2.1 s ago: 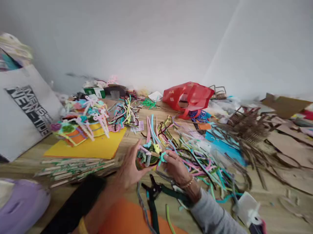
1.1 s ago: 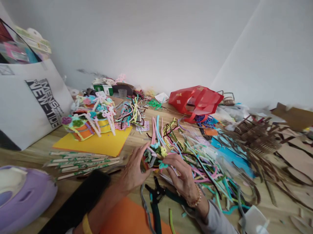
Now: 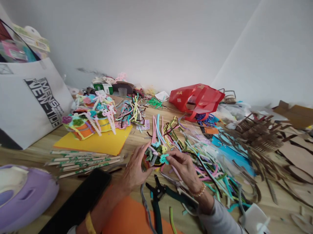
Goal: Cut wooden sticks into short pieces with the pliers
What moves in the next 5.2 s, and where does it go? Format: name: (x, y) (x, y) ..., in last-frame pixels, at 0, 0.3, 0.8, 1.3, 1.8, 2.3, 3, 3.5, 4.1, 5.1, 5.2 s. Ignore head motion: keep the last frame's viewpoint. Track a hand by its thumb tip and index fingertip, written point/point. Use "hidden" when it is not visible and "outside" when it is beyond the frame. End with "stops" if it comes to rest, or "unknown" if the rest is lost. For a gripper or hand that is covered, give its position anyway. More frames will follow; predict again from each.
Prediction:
turquoise pipe-cleaner flower: (164, 159) (160, 159) (157, 160) (156, 161) (155, 161) (157, 161) stops
left hand: (153, 165)/(151, 144) (154, 165)/(150, 143) (153, 164)/(149, 143) (152, 164)/(149, 143) (151, 164)/(148, 143) (154, 165)/(148, 142) (154, 156)/(150, 140) (152, 154)/(147, 140) (143, 152)/(144, 144) (141, 151)/(142, 155) (140, 150)/(140, 157)
right hand: (166, 158)/(165, 159) (163, 156)/(164, 159) (162, 157)/(158, 158) (161, 159)/(157, 160) (160, 160)/(156, 160) (162, 159)/(162, 160) (162, 158)/(162, 161) (161, 158)/(161, 159) (167, 156)/(164, 159) (166, 160)/(161, 153) (170, 156)/(165, 151)

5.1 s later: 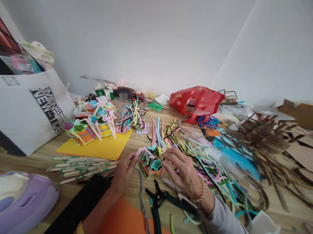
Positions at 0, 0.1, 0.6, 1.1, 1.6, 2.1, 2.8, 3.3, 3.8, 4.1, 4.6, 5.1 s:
yellow pipe-cleaner flower basket with pink handle: (152, 162) (151, 161) (151, 157) (158, 156) (153, 152) (152, 145) (146, 149) (137, 146) (144, 149) (143, 149) (144, 149) (147, 150)
turquoise pipe-cleaner flower: (156, 164) (155, 164) (144, 154) (157, 154) (150, 148) (149, 143) (142, 146) (133, 143) (141, 145) (141, 147) (142, 149) (146, 148)
left hand: (140, 156)/(141, 159) (138, 154)/(139, 162) (143, 151)/(142, 157) (154, 152)/(155, 152) (150, 144)/(151, 144) (148, 139)/(147, 137) (140, 139)/(139, 137) (132, 137)/(131, 133) (142, 151)/(142, 150) (148, 156)/(146, 159) (153, 158)/(153, 161) (146, 157)/(132, 141)
right hand: (164, 164)/(158, 158) (168, 160)/(163, 155) (165, 163)/(163, 170) (152, 180)/(152, 181) (156, 178)/(157, 182) (155, 182)/(155, 185) (155, 181)/(155, 185) (155, 179)/(155, 183) (154, 180)/(154, 184) (150, 186)/(150, 187) (151, 179)/(152, 183) (155, 169)/(155, 178)

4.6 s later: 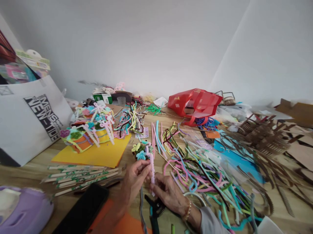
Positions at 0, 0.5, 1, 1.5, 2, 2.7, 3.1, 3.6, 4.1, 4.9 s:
yellow pipe-cleaner flower basket with pink handle: (143, 156) (146, 157) (146, 157) (147, 157) (147, 157) (147, 158) (151, 159) (154, 164) stops
turquoise pipe-cleaner flower: (141, 155) (145, 154) (147, 155) (148, 154) (149, 154) (144, 158) (143, 157) (146, 156) stops
left hand: (153, 166)/(152, 169) (145, 164)/(130, 147) (146, 161)/(142, 150) (145, 159)/(141, 149) (146, 161)/(139, 149) (154, 169)/(155, 166) (152, 169)/(152, 168) (149, 169)/(149, 164) (151, 173)/(147, 181) (159, 175)/(149, 183)
right hand: (150, 187)/(152, 191) (154, 177)/(155, 186) (154, 178)/(154, 188) (155, 176)/(156, 186) (157, 175)/(158, 183) (152, 190)/(156, 190) (159, 177)/(158, 178) (163, 172)/(167, 162) (158, 175)/(164, 167) (158, 175)/(163, 170)

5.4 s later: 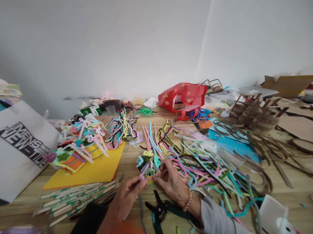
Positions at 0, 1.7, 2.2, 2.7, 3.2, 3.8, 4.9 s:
yellow pipe-cleaner flower basket with pink handle: (149, 167) (150, 165) (150, 165) (150, 165) (150, 163) (147, 169) (152, 159)
turquoise pipe-cleaner flower: (140, 161) (141, 160) (141, 161) (140, 161) (141, 160) (151, 155) (158, 147)
left hand: (148, 180)/(147, 189) (148, 177)/(150, 175) (151, 178)/(150, 176) (151, 179)/(154, 179) (154, 183)/(158, 182) (137, 169)/(138, 173) (136, 159)/(141, 159)
right hand: (156, 178)/(159, 171) (143, 209)/(147, 216) (144, 207)/(149, 218) (144, 206)/(150, 217) (145, 201)/(149, 214) (147, 199)/(149, 203) (164, 164)/(158, 163)

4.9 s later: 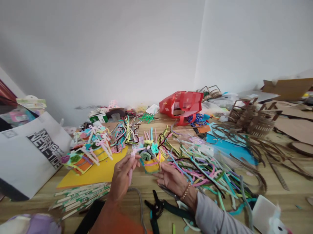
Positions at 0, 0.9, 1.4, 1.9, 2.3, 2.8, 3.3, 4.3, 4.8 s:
yellow pipe-cleaner flower basket with pink handle: (150, 159) (156, 160) (157, 156) (157, 156) (155, 157) (152, 156) (147, 155) (152, 157) (146, 159)
turquoise pipe-cleaner flower: (155, 149) (162, 161) (161, 156) (162, 157) (161, 157) (157, 150) (153, 146) (146, 154) (141, 160)
left hand: (135, 157)/(139, 158) (141, 161)/(145, 161) (140, 157)/(145, 153) (140, 159)/(143, 160) (139, 159)/(141, 161) (138, 149)/(140, 148) (145, 152)/(146, 149) (144, 155)/(147, 156) (145, 166)/(149, 170)
right hand: (161, 164)/(156, 164) (161, 170)/(161, 165) (160, 169)/(158, 164) (159, 169)/(161, 166) (159, 169)/(159, 165) (160, 167)/(158, 165) (157, 170)/(156, 169) (151, 176)/(149, 184) (149, 175)/(146, 185)

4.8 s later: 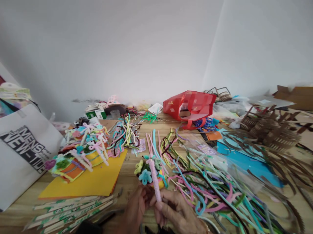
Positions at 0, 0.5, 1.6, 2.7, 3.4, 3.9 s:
yellow pipe-cleaner flower basket with pink handle: (150, 175) (146, 177) (149, 177) (148, 178) (150, 180) (151, 182)
turquoise pipe-cleaner flower: (145, 176) (150, 177) (159, 165) (154, 167) (154, 168) (151, 171)
right hand: (157, 206)/(151, 216) (160, 202)/(154, 210) (168, 185)/(161, 186) (164, 192)/(160, 195) (162, 190)/(162, 194) (160, 198)/(158, 183)

